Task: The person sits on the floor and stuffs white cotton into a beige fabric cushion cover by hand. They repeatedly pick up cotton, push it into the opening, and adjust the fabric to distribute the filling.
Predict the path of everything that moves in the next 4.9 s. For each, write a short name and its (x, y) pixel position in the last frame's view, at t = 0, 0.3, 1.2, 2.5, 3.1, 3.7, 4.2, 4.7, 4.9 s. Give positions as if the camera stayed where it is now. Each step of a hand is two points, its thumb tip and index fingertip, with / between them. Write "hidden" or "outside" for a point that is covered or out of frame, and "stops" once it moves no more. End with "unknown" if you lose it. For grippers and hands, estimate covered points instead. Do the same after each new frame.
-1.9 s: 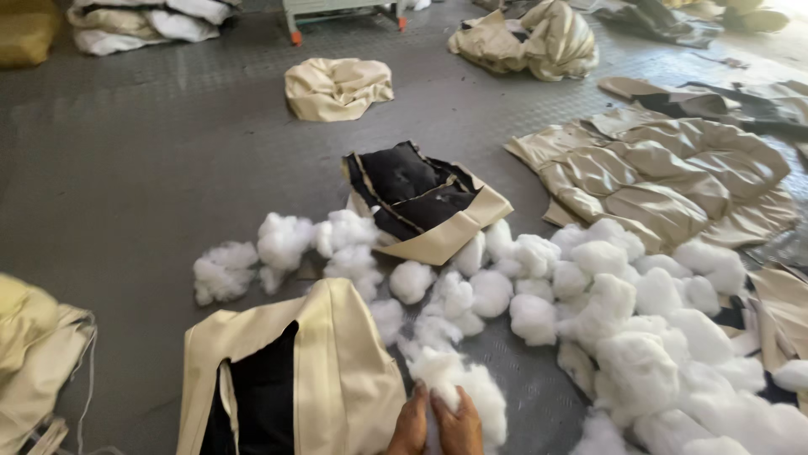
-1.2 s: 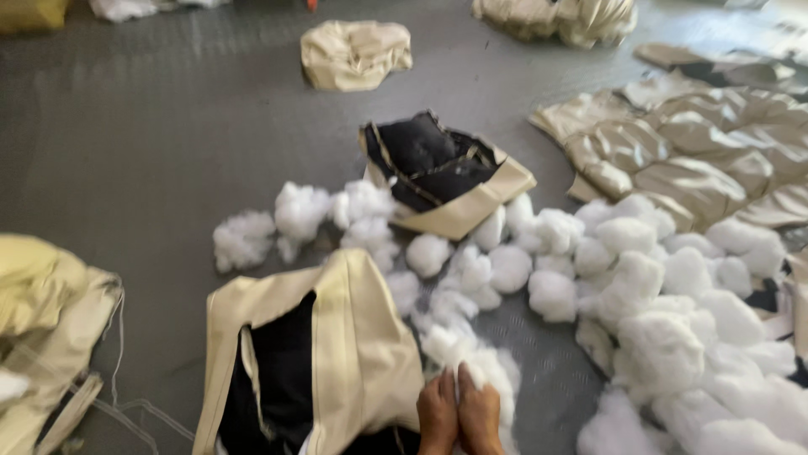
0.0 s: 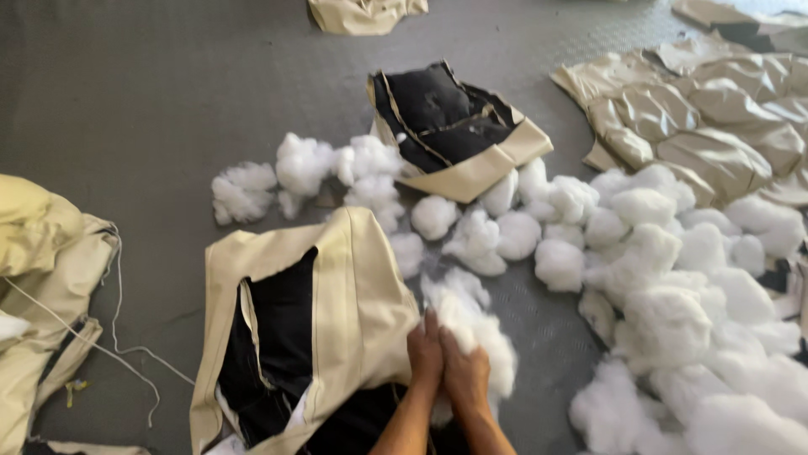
beige cushion cover with black lining: (316, 335) (316, 335) (316, 335) (316, 335) (329, 364) (332, 394) (326, 432) (347, 425) (350, 421)
large wad of white cotton: (473, 335) (441, 328) (453, 336) (538, 348) (528, 343) (477, 340) (454, 403) (475, 414) (479, 414)
left hand: (431, 307)/(440, 320) (396, 294)/(412, 309) (431, 322)/(440, 324) (493, 317)/(461, 308) outside (418, 326)/(418, 338) (447, 362)/(450, 358) (475, 386)/(462, 356) (469, 382)/(463, 358)
right hand: (444, 333)/(439, 337) (481, 307)/(469, 306) (425, 348)/(427, 339) (589, 314)/(577, 341) (559, 320)/(557, 314) (484, 335)/(501, 307) (449, 376)/(447, 360) (469, 366)/(460, 362) (477, 366)/(466, 364)

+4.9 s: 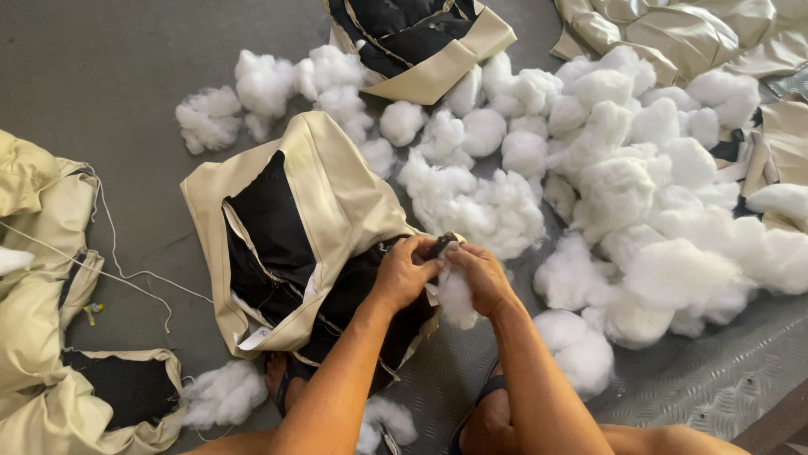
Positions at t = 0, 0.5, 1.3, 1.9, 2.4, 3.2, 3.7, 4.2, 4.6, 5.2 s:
large wad of white cotton: (454, 291) (452, 289) (425, 282) (436, 284) (422, 260) hidden hidden hidden hidden hidden
left hand: (443, 263)/(437, 246) (423, 253)/(420, 250) (417, 292)/(430, 286) (427, 268)/(427, 267) (406, 246)/(407, 247) (414, 248)/(414, 248) (420, 249)/(420, 253) (441, 290)/(429, 287) (394, 314)/(395, 313) (378, 331)/(386, 329)
right hand: (450, 252)/(441, 251) (443, 258)/(435, 260) (421, 309)/(422, 288) (448, 287)/(454, 268) (428, 285)/(427, 253) (421, 312)/(426, 295) (429, 315)/(436, 310) (428, 334)/(431, 324) (456, 257)/(456, 246) (462, 268)/(475, 237)

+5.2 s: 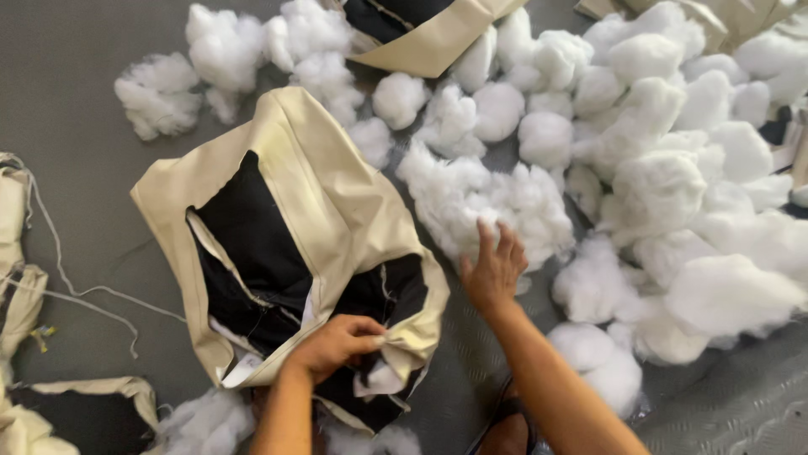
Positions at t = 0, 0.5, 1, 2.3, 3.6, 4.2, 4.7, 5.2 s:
tuft of white cotton: hidden (524, 240) (522, 223) (492, 252) (546, 260) (421, 306) (437, 306) (435, 303)
left hand: (379, 345)/(388, 340) (435, 356)/(438, 347) (449, 247)/(443, 234) (474, 242)/(475, 255) (430, 349)/(431, 334) (425, 290)/(434, 289) (425, 286)/(426, 277) (425, 284)/(430, 282)
right hand: (467, 264)/(483, 231) (506, 237)/(533, 224) (545, 198)/(539, 196) (490, 246)/(479, 249) (526, 251)/(535, 247) (419, 319)/(426, 297) (431, 313)/(429, 294) (428, 307)/(436, 290)

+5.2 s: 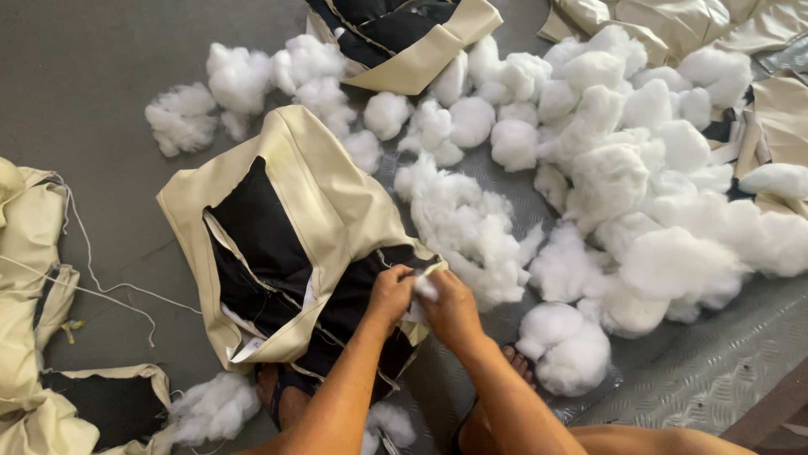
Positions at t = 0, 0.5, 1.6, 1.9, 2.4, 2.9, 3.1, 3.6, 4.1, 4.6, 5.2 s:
tuft of white cotton: hidden hidden hidden hidden hidden (492, 261) (529, 199) (469, 239) (429, 284) hidden hidden
left hand: (415, 276)/(420, 275) (414, 265)/(413, 261) (425, 260)/(422, 254) (451, 281)/(454, 274) (401, 277)/(400, 271) (411, 314)/(414, 307) (424, 286)/(426, 261) (417, 256)/(416, 253) (423, 268)/(422, 260) (449, 284)/(445, 284) (437, 277)/(432, 277)
right hand: (417, 294)/(423, 279) (429, 284)/(422, 271) (428, 305)/(427, 283) (434, 310)/(439, 306) (424, 319)/(404, 299) (485, 257)/(490, 245) (517, 189)/(519, 194) (463, 246)/(467, 218) (427, 283)/(422, 274) (453, 267)/(459, 261) (434, 275)/(454, 256)

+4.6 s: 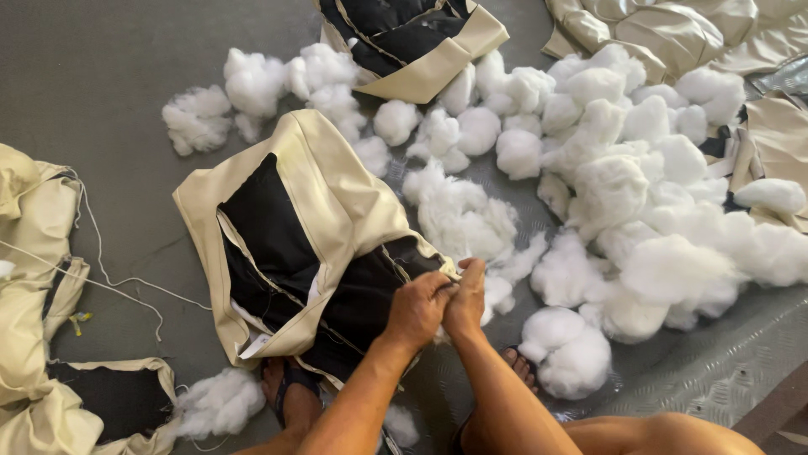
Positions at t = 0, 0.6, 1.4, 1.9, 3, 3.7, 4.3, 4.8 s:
tuft of white cotton: hidden hidden (430, 270) (434, 270) (451, 273) stops
left hand: (454, 286)/(450, 285) (441, 279)/(436, 279) (432, 288)/(430, 283) (441, 288)/(444, 288) (455, 300)/(432, 276) (412, 300)/(407, 290) (424, 308)/(428, 316) (419, 319)/(427, 324)
right hand: (456, 271)/(462, 265) (437, 278)/(457, 260) (429, 266)/(439, 253) (437, 268)/(437, 272) (443, 293)/(462, 284) (421, 339)/(416, 304) (432, 337)/(441, 321) (420, 343)/(424, 336)

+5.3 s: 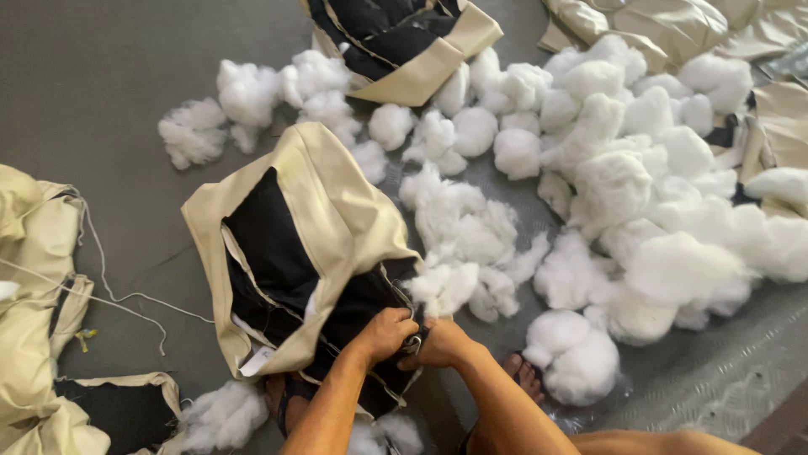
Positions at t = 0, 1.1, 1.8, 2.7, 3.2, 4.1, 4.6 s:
beige cushion cover with black lining: (309, 259) (307, 255) (302, 255) (302, 253) (302, 252) (396, 57) (375, 246)
left hand: (413, 326)/(415, 332) (407, 316)/(405, 325) (361, 270)/(369, 276) (341, 269)/(350, 253) (330, 264)/(357, 262) outside (320, 323)/(336, 301)
right hand: (403, 365)/(405, 339) (418, 342)/(411, 328) (367, 362)/(361, 346) (370, 312)/(380, 280) (366, 326)/(358, 315) (338, 173)/(334, 165) (390, 353)/(384, 346)

